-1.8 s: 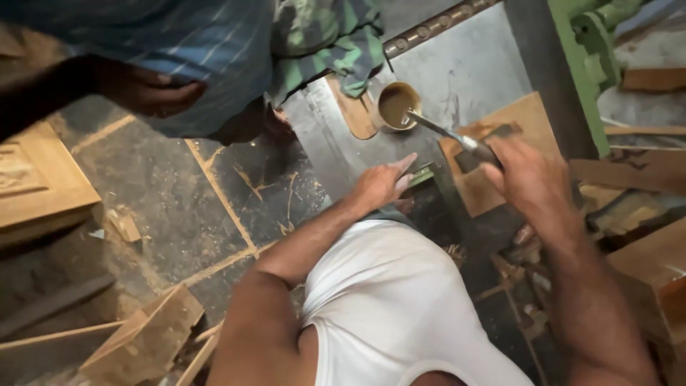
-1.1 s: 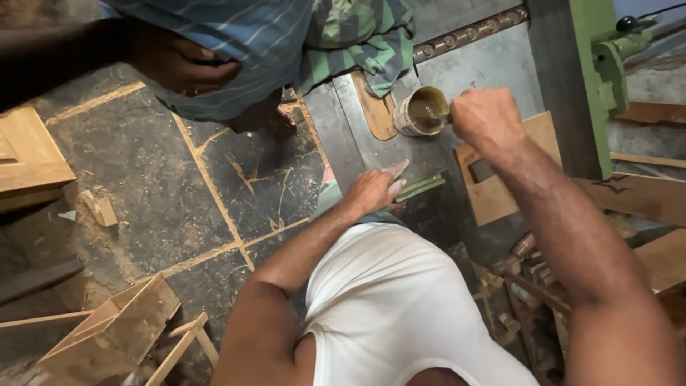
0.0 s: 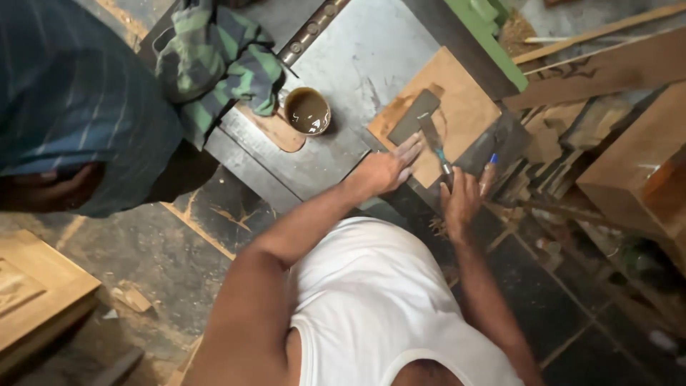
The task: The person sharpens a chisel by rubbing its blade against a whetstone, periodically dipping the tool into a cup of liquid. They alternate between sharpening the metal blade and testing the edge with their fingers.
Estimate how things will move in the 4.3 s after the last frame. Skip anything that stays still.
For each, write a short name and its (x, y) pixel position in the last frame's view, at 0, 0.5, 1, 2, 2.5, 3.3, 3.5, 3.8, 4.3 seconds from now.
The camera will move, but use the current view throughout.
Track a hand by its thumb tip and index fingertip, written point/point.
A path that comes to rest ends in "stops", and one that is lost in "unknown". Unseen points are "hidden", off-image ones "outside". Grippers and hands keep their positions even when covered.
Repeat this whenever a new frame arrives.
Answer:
left hand: (409, 173)/(416, 148) (420, 163)/(420, 132) (416, 164)/(416, 133) (422, 156)/(434, 129) (431, 131)/(431, 102) (408, 160)/(408, 138) (418, 138)/(423, 111) (408, 161)/(410, 135) (410, 165)/(412, 140)
right hand: (443, 187)/(455, 169) (444, 188)/(453, 168) (432, 196)/(439, 177) (458, 177)/(463, 162) (455, 156)/(460, 141) (445, 184)/(446, 179) (453, 165)/(456, 153) (446, 189)/(451, 169) (437, 199)/(442, 179)

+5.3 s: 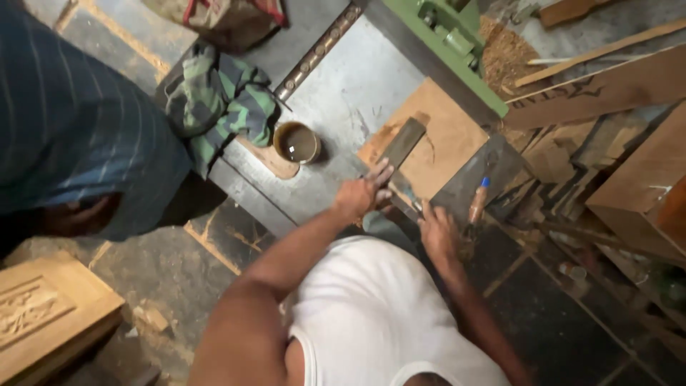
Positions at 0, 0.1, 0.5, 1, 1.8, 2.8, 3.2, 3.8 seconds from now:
left hand: (387, 190)/(390, 164) (393, 177)/(397, 152) (393, 188)/(395, 160) (390, 179)/(393, 155) (417, 143)/(416, 115) (410, 137)/(406, 112) (358, 190)/(356, 166) (325, 198)/(317, 178)
right hand: (421, 220)/(426, 200) (431, 201)/(431, 186) (427, 210)/(432, 190) (421, 215)/(427, 194) (442, 178)/(448, 160) (442, 164)/(446, 142) (443, 176)/(429, 170) (349, 138)/(346, 135)

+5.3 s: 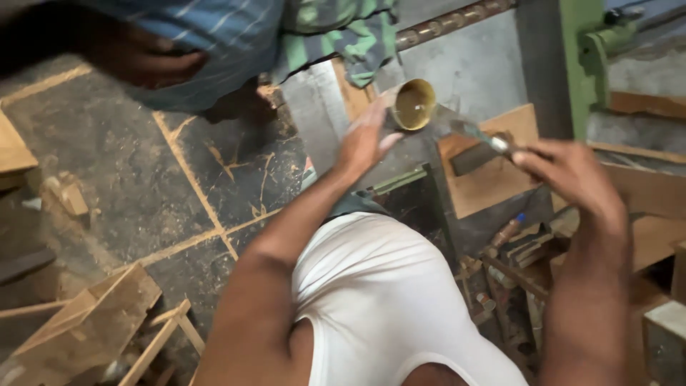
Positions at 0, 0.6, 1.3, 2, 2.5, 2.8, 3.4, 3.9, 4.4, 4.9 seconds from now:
left hand: (399, 136)/(384, 94) (464, 215)/(479, 198) (495, 205)/(519, 178) (472, 211)/(498, 184) (482, 208)/(499, 182) (493, 194)/(509, 167) (496, 182)/(508, 158) (492, 180)/(506, 158) (496, 187)/(513, 159) (496, 190)/(507, 164)
right hand: (517, 161)/(518, 153) (484, 240)/(502, 227) (494, 236)/(508, 223) (478, 247)/(491, 230) (483, 246)/(493, 230) (496, 232)/(507, 216) (499, 226)/(514, 209) (504, 225)/(516, 209) (504, 223)/(515, 206) (491, 232)/(506, 216)

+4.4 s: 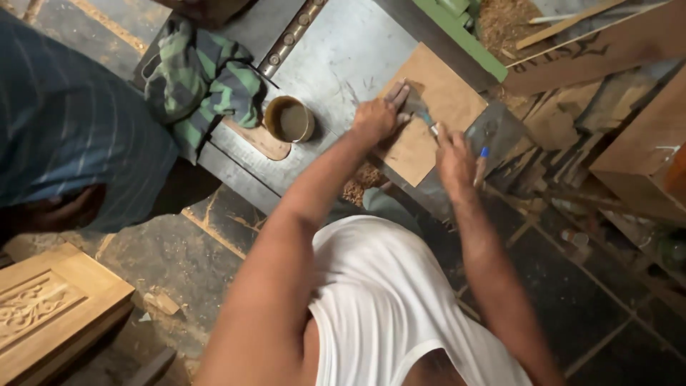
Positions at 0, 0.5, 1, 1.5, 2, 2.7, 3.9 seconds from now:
left hand: (405, 123)/(402, 88) (408, 126)/(403, 96) (413, 125)/(412, 95) (404, 131)/(402, 103) (407, 171)/(414, 143) (408, 134)/(403, 101) (404, 148)/(403, 115)
right hand: (441, 149)/(439, 127) (435, 165)/(436, 141) (438, 165)/(440, 141) (431, 166)/(432, 143) (424, 171)/(423, 156) (424, 159)/(427, 133) (415, 177)/(421, 154)

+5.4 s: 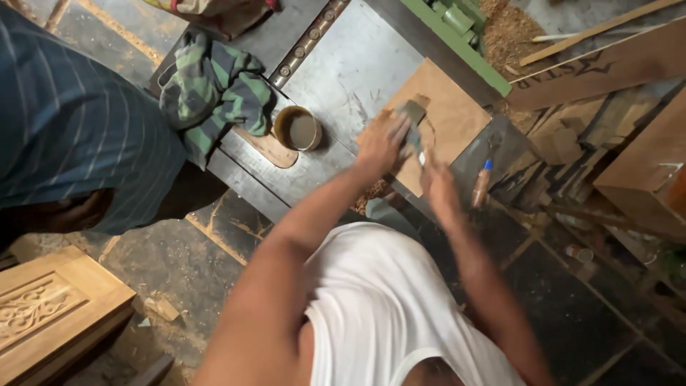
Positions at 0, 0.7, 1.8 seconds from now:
left hand: (413, 149)/(409, 114) (389, 179)/(389, 145) (402, 158)/(397, 124)
right hand: (425, 173)/(429, 149) (410, 196)/(414, 176) (418, 183)/(421, 159)

